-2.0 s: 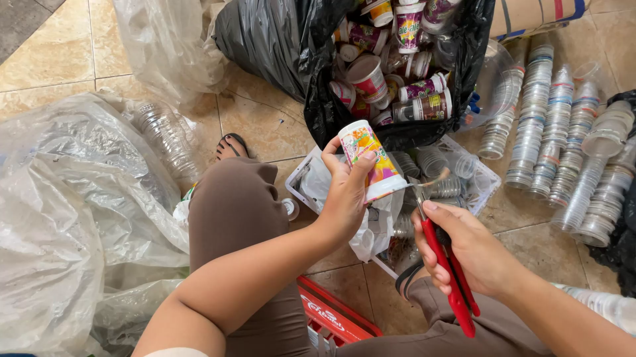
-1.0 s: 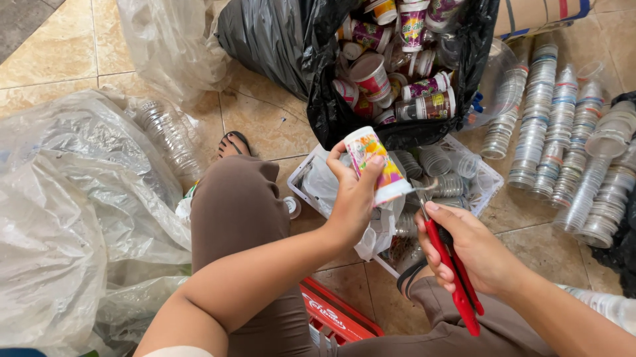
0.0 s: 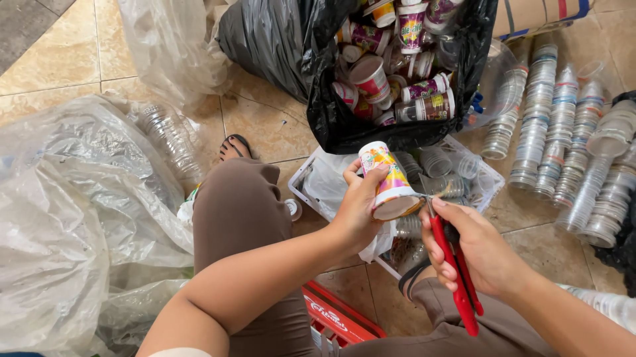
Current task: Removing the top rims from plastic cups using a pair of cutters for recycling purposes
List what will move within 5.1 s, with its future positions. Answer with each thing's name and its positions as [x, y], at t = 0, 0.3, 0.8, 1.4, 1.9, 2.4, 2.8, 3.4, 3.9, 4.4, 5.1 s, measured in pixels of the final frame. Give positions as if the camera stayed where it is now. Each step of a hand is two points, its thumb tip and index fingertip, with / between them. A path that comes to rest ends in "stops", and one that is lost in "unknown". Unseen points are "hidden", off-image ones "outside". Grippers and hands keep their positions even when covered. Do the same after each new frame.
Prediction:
orange and white printed plastic cup: [388, 179] [389, 173] [397, 179] [398, 194] [388, 175] [388, 179] [385, 175] [381, 170] [386, 176] [397, 201] [385, 188]
red-handled cutter: [452, 258] [456, 243] [453, 231] [457, 235] [451, 232] [444, 227] [442, 224] [437, 215] [439, 218] [448, 212] [442, 236]
left hand: [380, 170]/[366, 158] [383, 170]/[368, 144] [392, 176]/[376, 149] [395, 177]/[393, 172] [395, 177]/[363, 137] [403, 185]/[365, 154] [401, 178]/[357, 149] [380, 164]/[351, 136] [390, 169]/[363, 140] [412, 193]/[416, 194] [384, 176]/[394, 164]
right hand: [439, 198]/[429, 226] [424, 230]/[423, 201] [425, 232]/[430, 222] [429, 222]/[428, 216] [425, 218]/[426, 219] [425, 211]/[425, 223] [424, 203]/[421, 210] [415, 210]/[418, 203] [416, 210]/[419, 206] [427, 192]/[427, 189] [438, 195]/[426, 191]

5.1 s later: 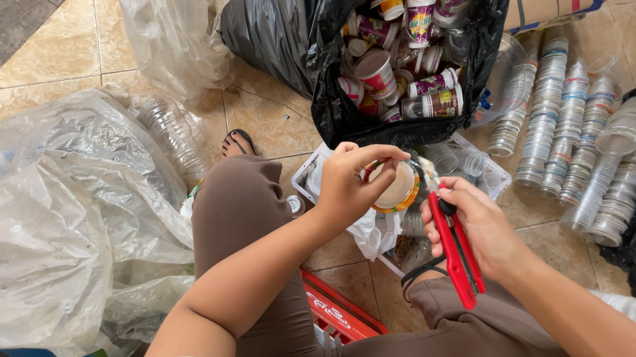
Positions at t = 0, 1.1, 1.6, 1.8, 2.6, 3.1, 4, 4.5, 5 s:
orange and white printed plastic cup: [393, 183] [386, 172] [377, 161] [381, 163] [413, 192] [394, 142] [398, 139] [402, 145] [399, 146]
red-handled cutter: [449, 234] [448, 227] [450, 229] [451, 230] [466, 208] [461, 215] [458, 230] [459, 230] [456, 215]
left hand: [392, 172]/[403, 160] [401, 164]/[410, 166] [406, 179]/[406, 171] [406, 182]/[407, 173] [407, 179]/[399, 149] [391, 152]/[403, 146] [404, 180]/[400, 124] [408, 187]/[405, 127] [401, 189]/[405, 130]
right hand: [446, 192]/[433, 188] [443, 181]/[422, 175] [442, 184]/[428, 182] [443, 185]/[426, 182] [441, 191]/[441, 186] [438, 192]/[443, 192] [432, 214]/[440, 223] [430, 217]/[445, 227] [434, 216]/[450, 220]

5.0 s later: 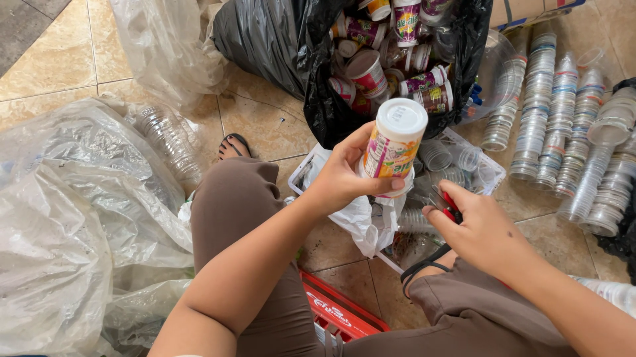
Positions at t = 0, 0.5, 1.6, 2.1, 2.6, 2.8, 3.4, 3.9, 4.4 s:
orange and white printed plastic cup: [394, 146] [392, 149] [382, 153] [394, 157] [386, 156] [381, 152] [382, 160] [391, 175] [380, 166]
red-handled cutter: [453, 212] [450, 224] [446, 228] [459, 226] [454, 232] [455, 236] [455, 240] stops
left hand: [397, 188]/[398, 130] [401, 175]/[396, 137] [399, 155]/[371, 147] [419, 171]/[405, 158] [417, 167]/[402, 165] [413, 156]/[395, 162] [414, 160]/[401, 169] [412, 161]/[405, 181] [411, 166]/[395, 176]
right hand: [432, 213]/[448, 217] [424, 214]/[436, 225] [419, 206]/[432, 218] [428, 199]/[440, 214] [422, 206]/[435, 222] [422, 209]/[432, 226] stops

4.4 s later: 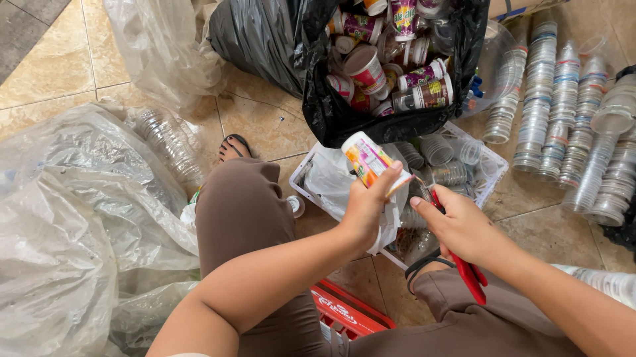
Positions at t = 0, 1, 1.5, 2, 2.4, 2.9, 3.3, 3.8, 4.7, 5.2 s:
orange and white printed plastic cup: [376, 164] [387, 145] [383, 146] [370, 142] [326, 127] [339, 132] [380, 154] [394, 172] [437, 164] [438, 180]
red-handled cutter: [450, 236] [461, 222] [466, 226] [461, 232] [454, 222] [449, 213] [446, 205] [453, 197] [479, 207] [505, 218]
left hand: [407, 163]/[392, 173] [389, 153]/[394, 143] [388, 155]/[386, 139] [381, 154]/[371, 135] [328, 127]/[327, 125] [339, 128]/[341, 130] [384, 143]/[384, 155] [399, 156]/[398, 174] [398, 173]/[394, 162] [390, 183]/[391, 174]
right hand: [420, 202]/[428, 220] [444, 174]/[432, 181] [468, 166]/[431, 196] [429, 210]/[431, 216] [423, 199]/[419, 202] [416, 183]/[413, 183] [417, 176]/[414, 158] [423, 186]/[428, 179] [449, 173]/[459, 178] [468, 193]/[477, 190]

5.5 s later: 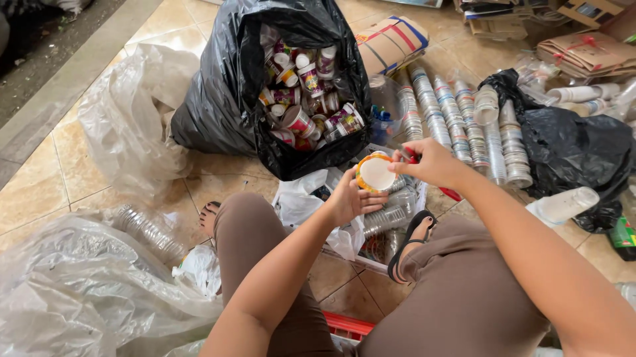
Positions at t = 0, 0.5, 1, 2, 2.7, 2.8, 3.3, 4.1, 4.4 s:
orange and white printed plastic cup: [376, 173] [342, 166] [307, 153] [329, 167] [333, 164] [338, 168] [339, 164] [331, 157] [329, 152]
red-handled cutter: [422, 169] [375, 151] [377, 180] [368, 211] [372, 237] [372, 231] [372, 226] [368, 211] [363, 206]
left hand: [355, 164]/[372, 177] [333, 155]/[357, 155] [299, 148]/[317, 147] [323, 167]/[340, 168] [333, 169]/[340, 158] [337, 175]/[345, 165] [342, 165]/[345, 161] [327, 151]/[334, 152] [327, 149]/[335, 149]
right hand: [395, 170]/[398, 167] [360, 161]/[367, 158] [359, 159]/[361, 155] [373, 208]/[374, 189] [381, 243]/[375, 226] [381, 235]/[373, 216] [379, 224]/[373, 207] [373, 209]/[370, 193] [367, 203]/[364, 187]

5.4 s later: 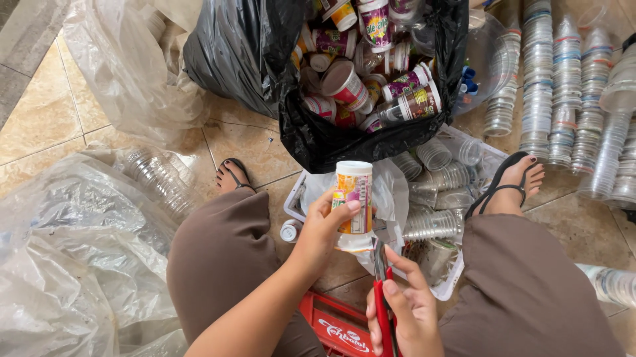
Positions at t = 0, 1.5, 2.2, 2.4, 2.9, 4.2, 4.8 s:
orange and white printed plastic cup: [354, 205] [354, 204] [363, 209] [367, 203] [358, 207] [359, 206] [371, 218]
left hand: [353, 207]/[362, 192] [354, 201]/[359, 185] [349, 210]/[365, 189] [368, 216]/[372, 190] [371, 227]/[362, 185] [362, 218]/[364, 186] [371, 227]/[372, 201]
right hand: [389, 285]/[388, 248] [390, 276]/[389, 241] [393, 281]/[399, 244] [404, 279]/[410, 244] [397, 298]/[395, 259] [400, 286]/[400, 248] [402, 292]/[398, 253]

